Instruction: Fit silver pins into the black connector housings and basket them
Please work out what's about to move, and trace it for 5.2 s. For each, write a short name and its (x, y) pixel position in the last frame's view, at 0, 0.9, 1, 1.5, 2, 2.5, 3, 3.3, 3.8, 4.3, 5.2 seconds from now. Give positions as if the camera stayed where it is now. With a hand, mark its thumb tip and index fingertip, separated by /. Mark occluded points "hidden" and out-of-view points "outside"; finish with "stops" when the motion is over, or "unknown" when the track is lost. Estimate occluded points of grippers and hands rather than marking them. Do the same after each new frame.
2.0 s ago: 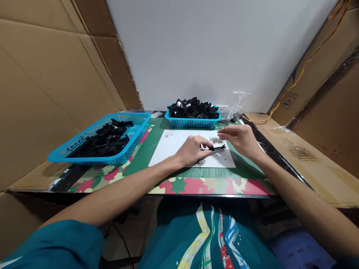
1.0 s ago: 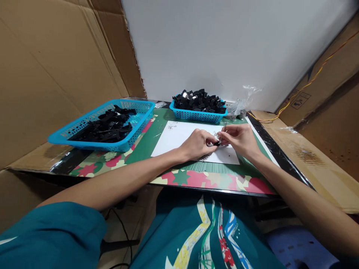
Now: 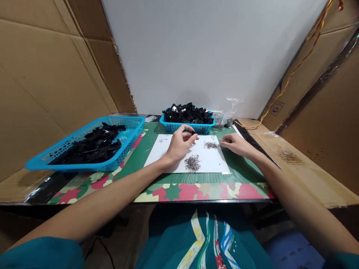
black connector housing: (189, 132) (207, 143) (207, 144) (209, 147) (212, 154) (210, 146) (209, 154) (209, 154) (208, 149) (208, 150) (211, 157)
left hand: (198, 135)/(193, 132) (206, 145)/(209, 142) (207, 146)/(210, 144) (209, 149)/(210, 146) (212, 156)/(213, 155) (205, 142)/(208, 146) (212, 149)/(211, 155) (212, 149)/(211, 154) (208, 143)/(207, 147) (210, 153)/(211, 150) (215, 162)/(215, 160)
right hand: (220, 142)/(223, 146) (218, 151)/(222, 152) (218, 151)/(222, 152) (217, 146)/(219, 141) (217, 154)/(216, 145) (216, 144)/(218, 140) (211, 151)/(212, 144) (210, 151)/(212, 144) (207, 145)/(208, 148) (212, 152)/(220, 153) (218, 156)/(221, 158)

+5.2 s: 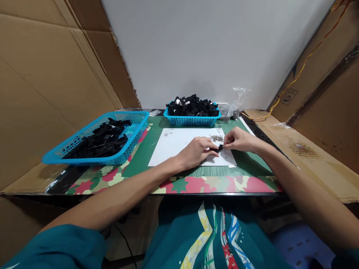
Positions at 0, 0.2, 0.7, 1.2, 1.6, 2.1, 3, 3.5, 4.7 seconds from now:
black connector housing: (217, 149) (218, 149) (216, 148) (214, 146) (213, 145) (215, 145) (176, 85) hidden hidden
left hand: (221, 155)/(221, 152) (221, 156)/(222, 153) (218, 151)/(220, 151) (213, 148)/(216, 147) (213, 148)/(215, 146) (212, 148)/(216, 146) (180, 88)/(179, 89) (183, 91)/(182, 100) (126, 142)/(124, 140)
right hand: (224, 149)/(227, 150) (225, 149)/(228, 150) (222, 147)/(227, 149) (220, 144)/(223, 148) (222, 135)/(219, 138) (216, 133)/(223, 136) (223, 123)/(227, 131) (226, 131)/(224, 137) (221, 137)/(222, 140)

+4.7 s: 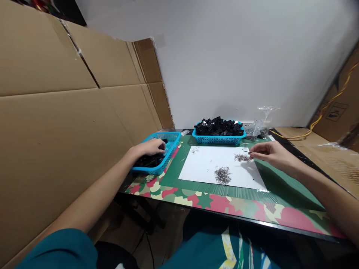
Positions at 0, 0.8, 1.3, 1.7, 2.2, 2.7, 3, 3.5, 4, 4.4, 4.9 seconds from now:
black connector housing: hidden (212, 139) (233, 149) (238, 158) (240, 164) stops
left hand: (166, 153)/(165, 152) (211, 130)/(210, 136) (232, 149)/(231, 151) (235, 162)/(238, 159) (240, 171)/(241, 166) (239, 168)/(242, 166) (240, 169)/(242, 166) (239, 168)/(243, 165) (238, 165)/(242, 164) (236, 165)/(240, 163) (235, 166)/(241, 164)
right hand: (247, 153)/(249, 156) (246, 150)/(248, 154) (245, 151)/(245, 146) (246, 152)/(249, 154) (246, 162)/(249, 164) (245, 160)/(248, 162) (245, 160)/(250, 164) (244, 159)/(249, 164) (243, 157)/(250, 164) (248, 147)/(248, 149) (240, 149)/(249, 152)

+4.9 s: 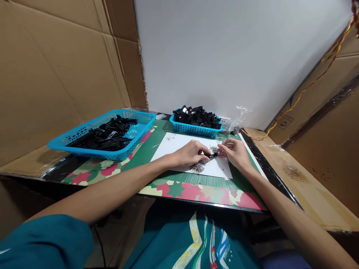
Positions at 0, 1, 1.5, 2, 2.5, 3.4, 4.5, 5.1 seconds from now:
black connector housing: (213, 155) (211, 140) (211, 141) (204, 139) (210, 137) (205, 139) (202, 138) (201, 139)
left hand: (209, 160)/(214, 158) (214, 141)/(213, 140) (213, 141)/(210, 140) (213, 143)/(208, 142) (215, 143)/(212, 145) (211, 140)/(210, 143) stops
right hand: (216, 144)/(222, 147) (227, 143)/(228, 147) (221, 151)/(223, 153) (221, 146)/(225, 148) (216, 144)/(218, 147) (215, 148)/(217, 152) (207, 155)/(205, 156) (206, 157)/(206, 159)

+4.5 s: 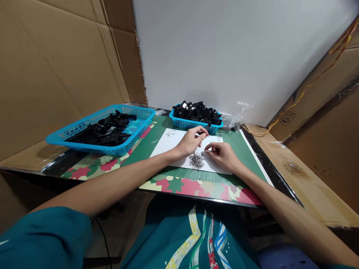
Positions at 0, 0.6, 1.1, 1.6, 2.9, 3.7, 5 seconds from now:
black connector housing: (201, 134) (200, 135) (199, 135) (199, 135) (198, 134) (202, 145) (207, 145)
left hand: (207, 134)/(207, 136) (207, 135)/(208, 137) (206, 135)/(207, 137) (206, 136)/(207, 137) (206, 135)/(206, 138) (206, 152)/(203, 153) (207, 155)/(206, 156)
right hand: (207, 151)/(204, 153) (206, 153)/(205, 155) (204, 153)/(205, 155) (203, 156)/(204, 157) (209, 144)/(210, 147) (205, 151)/(205, 154) (206, 149)/(206, 153)

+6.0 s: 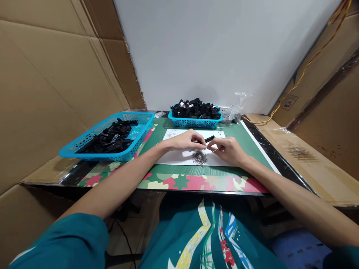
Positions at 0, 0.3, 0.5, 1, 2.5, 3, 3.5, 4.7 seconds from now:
black connector housing: (208, 140) (206, 141) (207, 140) (210, 136) (207, 122) (210, 130) (211, 135) (212, 146)
left hand: (206, 148)/(206, 150) (206, 150)/(205, 152) (204, 150)/(205, 151) (209, 144)/(208, 146) (209, 129)/(212, 131) (215, 143)/(204, 127) (214, 147)/(213, 135) (210, 147)/(211, 146)
right hand: (210, 148)/(209, 150) (208, 146)/(210, 148) (209, 144)/(211, 147) (208, 144)/(210, 146) (215, 135)/(214, 136) (217, 139)/(212, 140) (214, 143)/(210, 146) (217, 144)/(215, 146)

